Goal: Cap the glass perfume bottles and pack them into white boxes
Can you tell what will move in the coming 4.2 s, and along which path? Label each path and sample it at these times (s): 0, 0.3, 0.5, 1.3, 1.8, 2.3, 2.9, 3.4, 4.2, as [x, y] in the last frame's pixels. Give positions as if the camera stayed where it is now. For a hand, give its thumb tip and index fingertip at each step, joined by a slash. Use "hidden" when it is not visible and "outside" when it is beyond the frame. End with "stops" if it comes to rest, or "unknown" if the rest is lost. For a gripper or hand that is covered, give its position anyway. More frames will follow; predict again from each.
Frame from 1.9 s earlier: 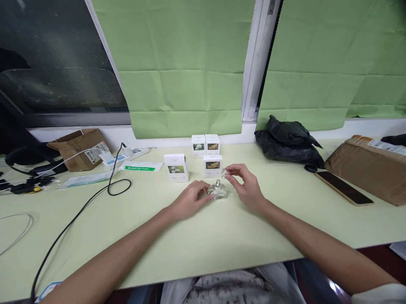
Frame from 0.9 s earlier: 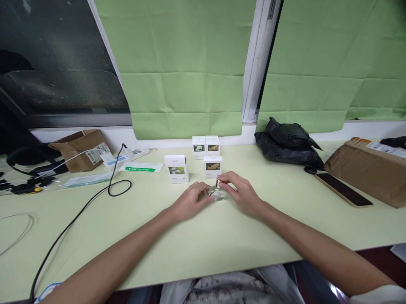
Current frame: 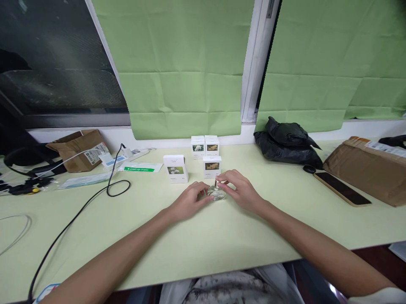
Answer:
left hand: [214, 197]/[211, 194] [214, 197]/[211, 195] [214, 197]/[211, 195] [214, 197]/[212, 194] [213, 197]/[212, 195] [213, 196]/[213, 194] [213, 197]/[208, 196] [211, 195]/[211, 186] [184, 170]/[175, 154]
right hand: [222, 185]/[216, 182] [221, 185]/[216, 182] [221, 185]/[216, 182] [221, 186]/[217, 184] [220, 187]/[217, 182] [219, 187]/[216, 181] [218, 187]/[217, 183] [218, 187]/[218, 183] [216, 195]/[218, 189]

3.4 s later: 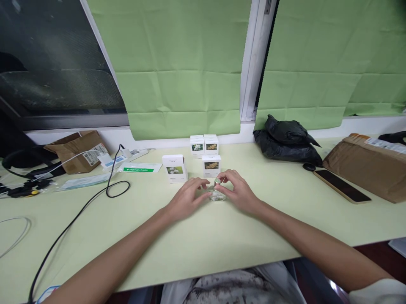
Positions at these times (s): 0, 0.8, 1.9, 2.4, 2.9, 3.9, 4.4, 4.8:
silver perfume cap: [217, 182] [217, 182] [224, 176] [226, 173] hidden hidden hidden hidden
clear glass perfume bottle: [217, 194] [215, 193] [221, 184] [224, 182] hidden hidden hidden hidden
white box with green flower picture: [175, 168] [177, 170] [198, 182] [202, 189] [210, 197] [211, 191] stops
left hand: [210, 194]/[210, 185] [183, 170]/[173, 154] [197, 186]/[192, 163] [207, 192]/[199, 171] [212, 200]/[211, 174] [205, 193]/[207, 185] [202, 190]/[204, 184] [199, 190]/[204, 188]
right hand: [217, 186]/[217, 182] [215, 195]/[218, 189] [221, 185]/[225, 184] [225, 179]/[228, 173] [220, 193]/[213, 179] [221, 190]/[219, 187] [223, 187]/[219, 181] [224, 187]/[218, 186]

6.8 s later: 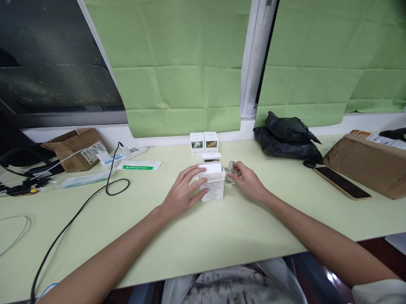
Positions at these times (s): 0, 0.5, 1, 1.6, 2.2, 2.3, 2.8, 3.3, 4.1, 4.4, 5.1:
silver perfume cap: [231, 166] [255, 153] [239, 163] [230, 168] [225, 176] [225, 177] [225, 180] hidden hidden hidden hidden
clear glass perfume bottle: [229, 177] [240, 159] [225, 175] [222, 178] [220, 181] [220, 181] hidden hidden hidden hidden hidden
white box with green flower picture: [213, 186] [218, 186] [223, 190] [224, 189] [223, 189] stops
left hand: [204, 191]/[208, 182] [209, 196]/[217, 187] [216, 201]/[224, 189] [212, 196]/[224, 188] [213, 195]/[222, 188] [213, 195]/[222, 188] [214, 195]/[222, 188] [212, 195]/[222, 189] [212, 194]/[222, 189] [212, 194]/[222, 188] [210, 191]/[217, 185]
right hand: [230, 173]/[232, 172] [246, 159]/[248, 157] [234, 175]/[233, 169] [230, 179]/[228, 173] [229, 182]/[223, 174] [229, 181]/[222, 175] [228, 183]/[222, 178] [227, 184]/[222, 180] [228, 186]/[222, 183] [228, 185]/[222, 183] [237, 169]/[231, 170]

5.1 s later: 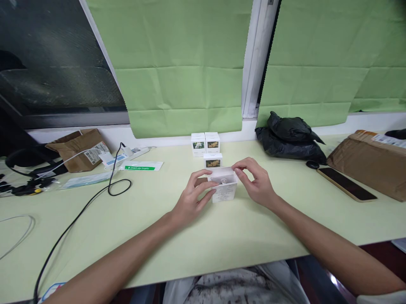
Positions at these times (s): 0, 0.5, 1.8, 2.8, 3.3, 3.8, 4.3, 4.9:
left hand: [212, 192]/[218, 186] [210, 191]/[213, 181] [211, 191]/[212, 176] [210, 193]/[216, 183] stops
right hand: [239, 170]/[233, 170] [235, 176]/[231, 175] [228, 183]/[226, 180] [233, 179]/[229, 174] [238, 173]/[234, 173] [236, 174]/[234, 161] [232, 177]/[228, 174] [231, 182]/[227, 182]

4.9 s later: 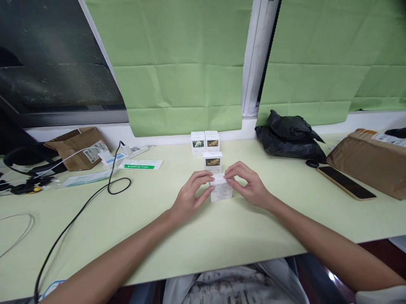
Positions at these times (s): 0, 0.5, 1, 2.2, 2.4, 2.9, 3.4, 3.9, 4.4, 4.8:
white box with green flower picture: [221, 188] [221, 188] [221, 188] [216, 187] [216, 186] [216, 187] [194, 176] [193, 166] stops
left hand: [211, 189]/[215, 180] [212, 184]/[216, 181] [213, 189]/[216, 183] [212, 191]/[213, 175] [212, 191]/[214, 176] [211, 191]/[213, 176] [191, 179]/[190, 170] [189, 170]/[190, 157] [190, 173]/[186, 164] [191, 173]/[188, 164]
right hand: [231, 180]/[226, 181] [231, 181]/[220, 179] [229, 183]/[226, 180] [226, 184]/[219, 172] [226, 185]/[219, 172] [225, 185]/[218, 173] [230, 174]/[227, 168] [224, 179]/[221, 162] stops

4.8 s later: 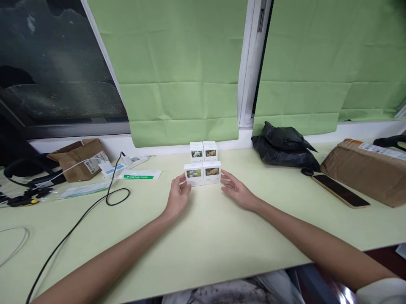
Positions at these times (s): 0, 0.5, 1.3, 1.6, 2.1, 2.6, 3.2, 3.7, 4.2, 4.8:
white box with green flower picture: [194, 175] [196, 167] [197, 159] stops
white box with amber picture: [212, 173] [212, 166] [212, 158] stops
left hand: [190, 183]/[187, 174] [194, 174]/[189, 166] [196, 165]/[190, 159] [197, 163]/[189, 158] [201, 163]/[194, 159] unknown
right hand: [222, 188]/[221, 170] [219, 178]/[219, 166] [217, 167]/[217, 157] [216, 166]/[217, 157] [216, 166]/[216, 157] [215, 165]/[216, 156] [229, 192]/[222, 178] [231, 190]/[225, 187] stops

